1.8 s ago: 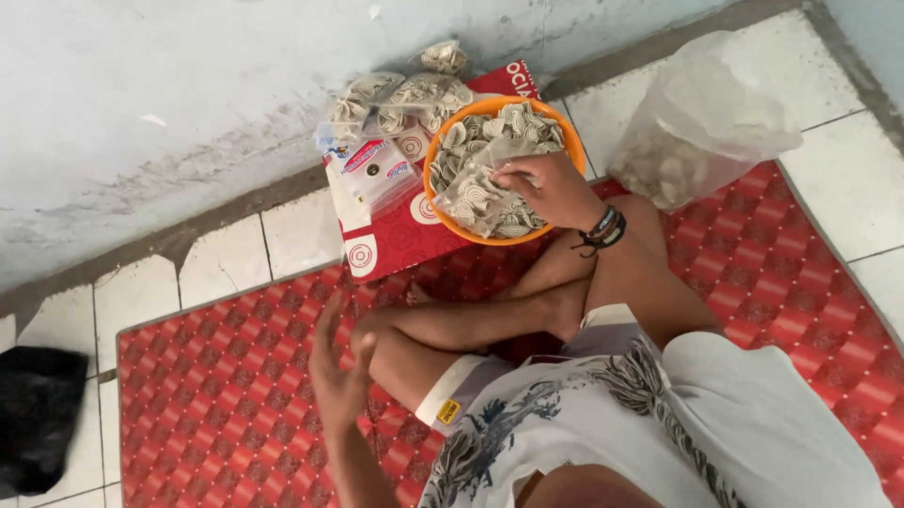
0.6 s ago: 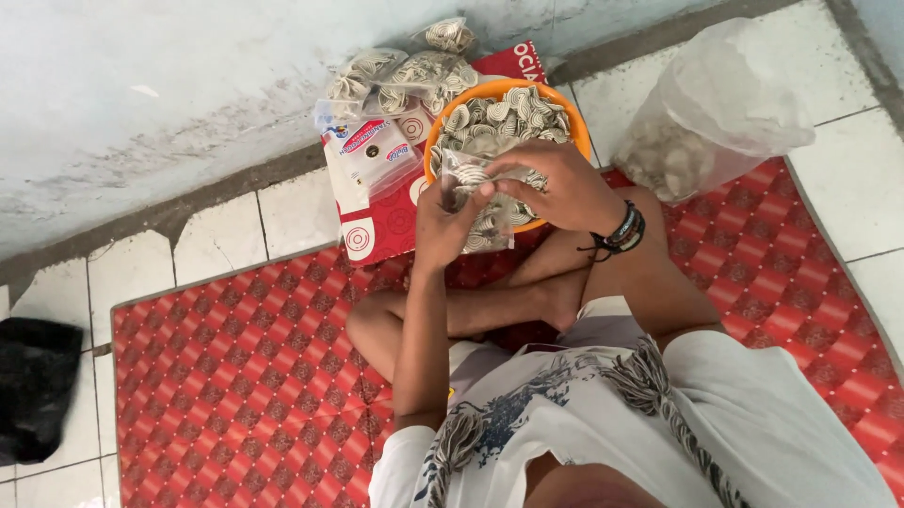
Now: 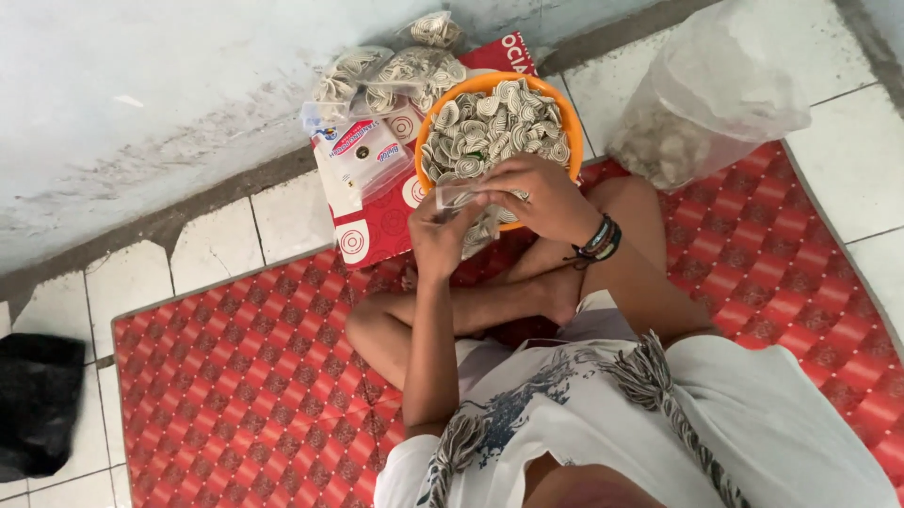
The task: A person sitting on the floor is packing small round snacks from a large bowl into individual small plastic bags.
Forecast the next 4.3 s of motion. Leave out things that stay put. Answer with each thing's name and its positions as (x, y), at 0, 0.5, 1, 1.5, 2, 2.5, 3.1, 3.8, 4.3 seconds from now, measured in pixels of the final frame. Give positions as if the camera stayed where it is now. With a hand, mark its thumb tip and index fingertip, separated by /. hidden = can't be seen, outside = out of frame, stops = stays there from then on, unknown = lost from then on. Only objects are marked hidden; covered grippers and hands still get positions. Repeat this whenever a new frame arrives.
small clear plastic bag of snacks: (475, 220) (483, 231) (477, 253) (465, 240) (464, 242) (460, 245) (448, 232) (460, 246) (451, 235)
left hand: (486, 202)/(477, 196) (485, 199)/(480, 195) (487, 209)/(489, 204) (475, 230)/(461, 212) (465, 218)/(463, 211) (450, 215)/(454, 213) (429, 202)/(438, 225) (459, 211)/(456, 213) (438, 197)/(435, 218)
right hand: (489, 193)/(481, 187) (492, 187)/(489, 189) (488, 237)/(480, 225) (474, 215)/(463, 209) (471, 226)/(466, 218) (480, 218)/(475, 209) (470, 208)/(461, 194) (462, 220)/(472, 216) (476, 210)/(479, 206)

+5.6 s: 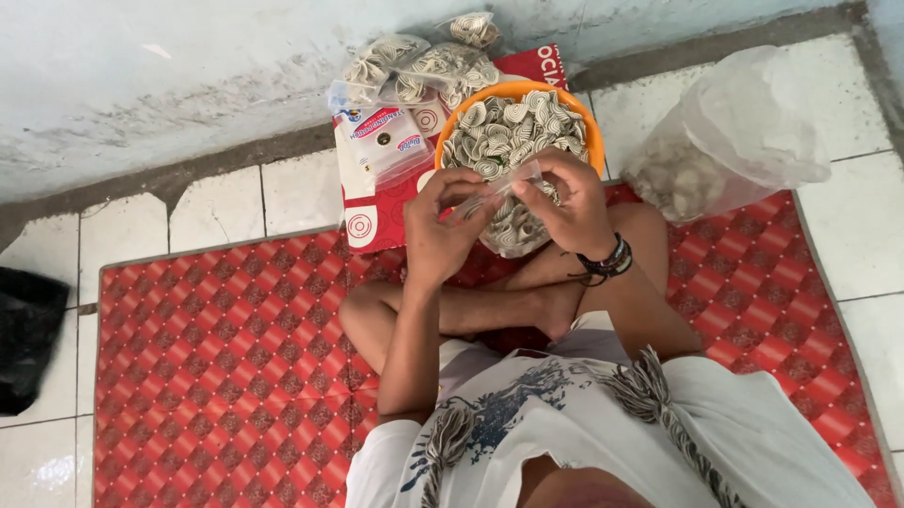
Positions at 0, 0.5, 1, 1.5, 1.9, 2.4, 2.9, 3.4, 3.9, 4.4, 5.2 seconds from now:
small clear plastic bag of snacks: (511, 219) (515, 227) (523, 234) (491, 231) (496, 225) (494, 214) (491, 210) (473, 214) (484, 223) (507, 218) (512, 240)
left hand: (501, 204)/(480, 180) (502, 216)/(477, 176) (503, 234)/(500, 215) (493, 206)/(487, 204) (493, 199)/(491, 199) (488, 190)/(493, 188) (482, 185)/(485, 186) (469, 180)/(467, 177) (486, 194)/(455, 166) (490, 212)/(470, 194) (491, 208)/(474, 190)
right hand: (518, 182)/(515, 177) (513, 199)/(507, 197) (523, 205)/(522, 201) (521, 213)/(519, 211) (516, 214)/(517, 213) (500, 190)/(499, 187) (491, 196)/(496, 195) (501, 201)/(501, 202) (505, 186)/(498, 189) (507, 190)/(503, 189) (505, 197)/(501, 208)

